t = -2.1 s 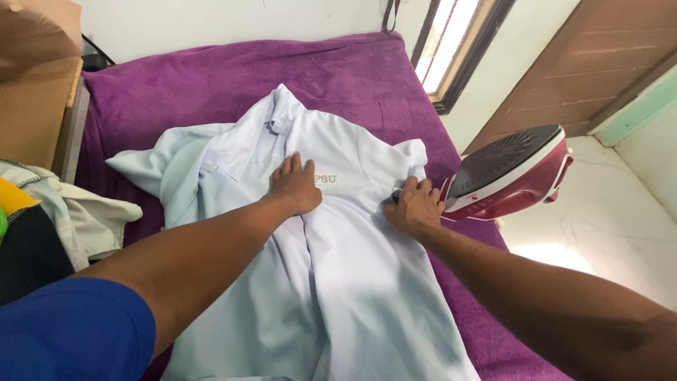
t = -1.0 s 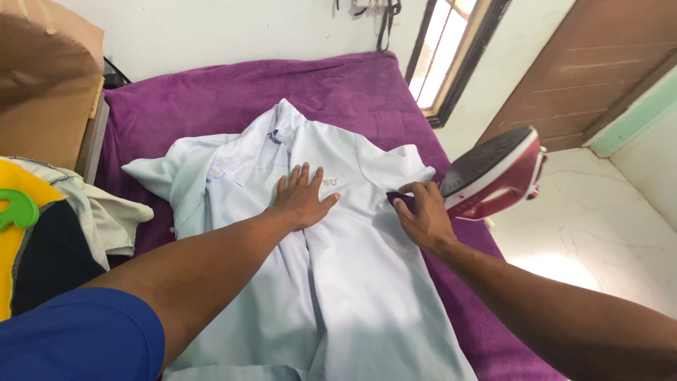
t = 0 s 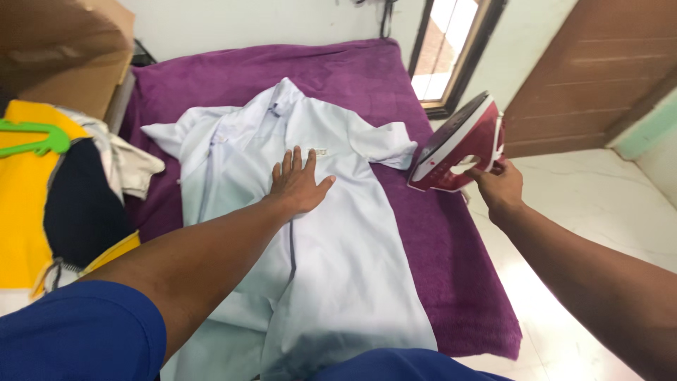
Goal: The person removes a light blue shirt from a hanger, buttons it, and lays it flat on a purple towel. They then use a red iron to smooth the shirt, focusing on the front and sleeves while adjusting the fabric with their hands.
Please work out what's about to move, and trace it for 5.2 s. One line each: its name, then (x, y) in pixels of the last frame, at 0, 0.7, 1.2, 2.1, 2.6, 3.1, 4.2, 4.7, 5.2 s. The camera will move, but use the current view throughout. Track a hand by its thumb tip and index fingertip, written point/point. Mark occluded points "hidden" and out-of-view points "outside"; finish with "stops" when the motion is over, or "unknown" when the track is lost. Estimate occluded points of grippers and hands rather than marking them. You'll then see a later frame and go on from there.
red and white iron: (460, 146) (466, 142) (422, 141) (364, 150) (394, 138) (405, 133) (404, 138) (434, 140) (384, 149)
left hand: (331, 179)/(311, 150) (328, 198)/(311, 168) (333, 226)/(312, 176) (320, 181)/(300, 158) (323, 179)/(303, 156) (330, 145)/(315, 124) (324, 151)/(306, 131) (323, 153)/(305, 132) (344, 147)/(334, 126)
right hand: (469, 172)/(481, 162) (478, 151)/(479, 149) (420, 109)/(421, 123) (341, 130)/(364, 135) (372, 119)/(394, 117) (386, 113)/(407, 107) (387, 118)/(407, 114) (413, 119)/(438, 122) (371, 105)/(371, 117)

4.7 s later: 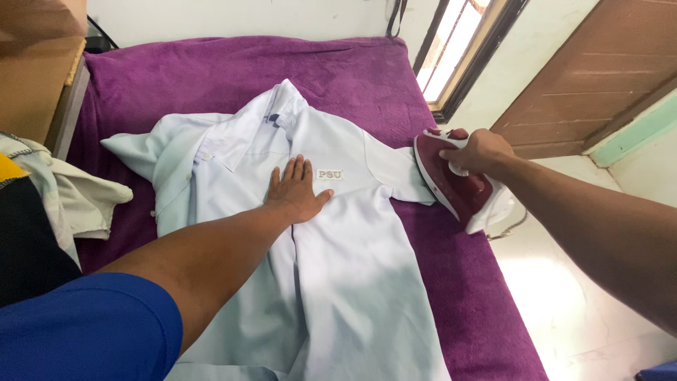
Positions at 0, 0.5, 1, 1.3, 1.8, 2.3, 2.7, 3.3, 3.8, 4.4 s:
red and white iron: (460, 180) (404, 190) (410, 178) (419, 186) (430, 175) (448, 174) (457, 173) (427, 159) (447, 197) (388, 199)
left hand: (330, 192)/(308, 161) (357, 188)/(345, 158) (366, 204)/(350, 169) (369, 210)/(351, 172) (352, 210)/(331, 170) (343, 211)/(319, 170) (380, 201)/(372, 170) (377, 206)/(363, 169) (323, 196)/(304, 164) (312, 203)/(291, 175)
right hand: (441, 157)/(467, 162) (396, 143)/(392, 153) (396, 135)/(404, 151) (402, 143)/(412, 161) (414, 135)/(422, 152) (432, 135)/(444, 154) (448, 131)/(451, 150) (411, 116)/(419, 132) (426, 155)/(439, 176) (371, 150)/(382, 173)

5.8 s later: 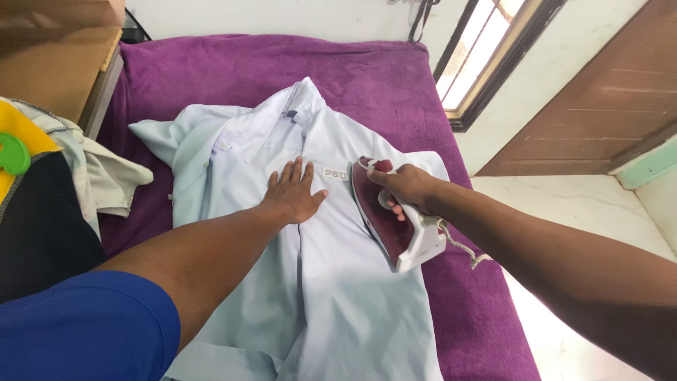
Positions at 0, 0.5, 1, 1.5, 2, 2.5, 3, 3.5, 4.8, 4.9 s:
red and white iron: (395, 215) (383, 179) (394, 174) (414, 177) (420, 171) (409, 193) (391, 201) (377, 165) (406, 219) (399, 211)
left hand: (325, 191)/(310, 162) (320, 187)/(306, 161) (314, 185)/(307, 161) (324, 202)/(312, 171) (332, 229)/(315, 193) (338, 223)/(316, 191) (339, 227)/(314, 191) (336, 230)/(312, 192) (333, 230)/(306, 197) (333, 231)/(305, 198)
right hand: (370, 172)/(387, 199) (365, 138)/(378, 161) (374, 132)/(386, 152) (397, 134)/(409, 150) (404, 128)/(410, 138) (396, 145)/(399, 162) (367, 158)/(379, 185) (355, 121)/(364, 141) (374, 177)/(398, 203) (370, 168)/(391, 195)

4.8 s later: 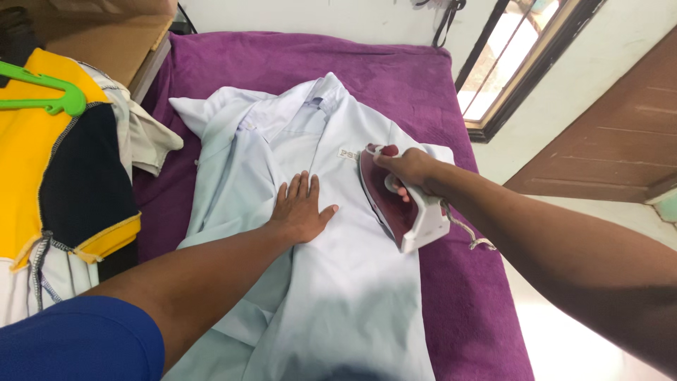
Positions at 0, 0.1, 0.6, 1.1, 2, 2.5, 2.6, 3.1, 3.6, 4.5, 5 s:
red and white iron: (401, 199) (395, 192) (381, 163) (391, 206) (382, 201) (381, 190) (383, 199) (398, 245) (388, 210) (401, 281) (384, 231)
left hand: (334, 206)/(313, 175) (334, 207)/(313, 176) (333, 209)/(312, 176) (320, 202)/(313, 177) (318, 203)/(310, 176) (317, 201)/(310, 176) (317, 200)/(310, 175) (313, 201)/(312, 176) stops
right hand: (375, 158)/(395, 184) (372, 151)/(389, 177) (359, 121)/(369, 139) (360, 176)/(387, 195) (352, 168)/(376, 189) (350, 159)/(376, 178) (353, 172)/(377, 189) (366, 224)/(390, 238) (359, 187)/(382, 203) (372, 269)/(390, 278) (356, 212)/(378, 225)

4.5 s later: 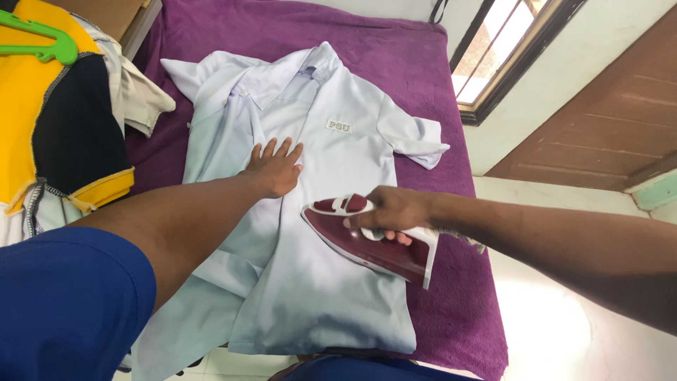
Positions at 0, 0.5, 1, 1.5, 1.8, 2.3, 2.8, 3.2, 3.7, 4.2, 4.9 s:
red and white iron: (373, 238) (362, 194) (371, 239) (365, 192) (363, 159) (366, 151) (384, 200) (414, 190) (471, 170) (459, 171) (487, 179)
right hand: (346, 226)/(364, 236) (336, 174)/(357, 188) (345, 226)/(364, 237) (339, 169)/(363, 186) (338, 132)/(358, 151) (340, 124)/(363, 139) (359, 174)/(381, 192) (408, 176)/(408, 180) (472, 180)/(474, 177) (471, 192)/(476, 185) (498, 209)/(496, 194)

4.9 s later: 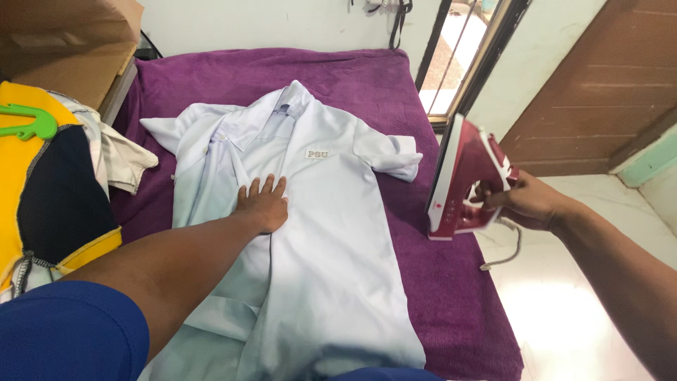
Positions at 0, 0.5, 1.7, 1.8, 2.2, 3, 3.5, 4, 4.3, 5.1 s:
light blue shirt: (277, 228) (277, 228) (277, 228) (277, 228) (277, 228) (277, 228) (277, 228) (277, 228) (273, 204) (276, 201)
left hand: (283, 200)/(282, 177) (283, 200)/(282, 177) (281, 200)/(280, 177) (282, 200)/(280, 177) (282, 200)/(281, 177) (289, 192)/(280, 176) (337, 153)/(331, 134) (351, 157)/(338, 139) (352, 162)/(337, 139) (352, 154)/(338, 127)
right hand: (484, 206)/(479, 192) (476, 201)/(480, 190) (488, 213)/(481, 201) (490, 213)/(482, 201) (476, 206)/(470, 196) (526, 153)/(509, 157) (445, 120)/(437, 132) (414, 131)/(409, 143) (411, 133)/(410, 138) (418, 111)/(417, 120)

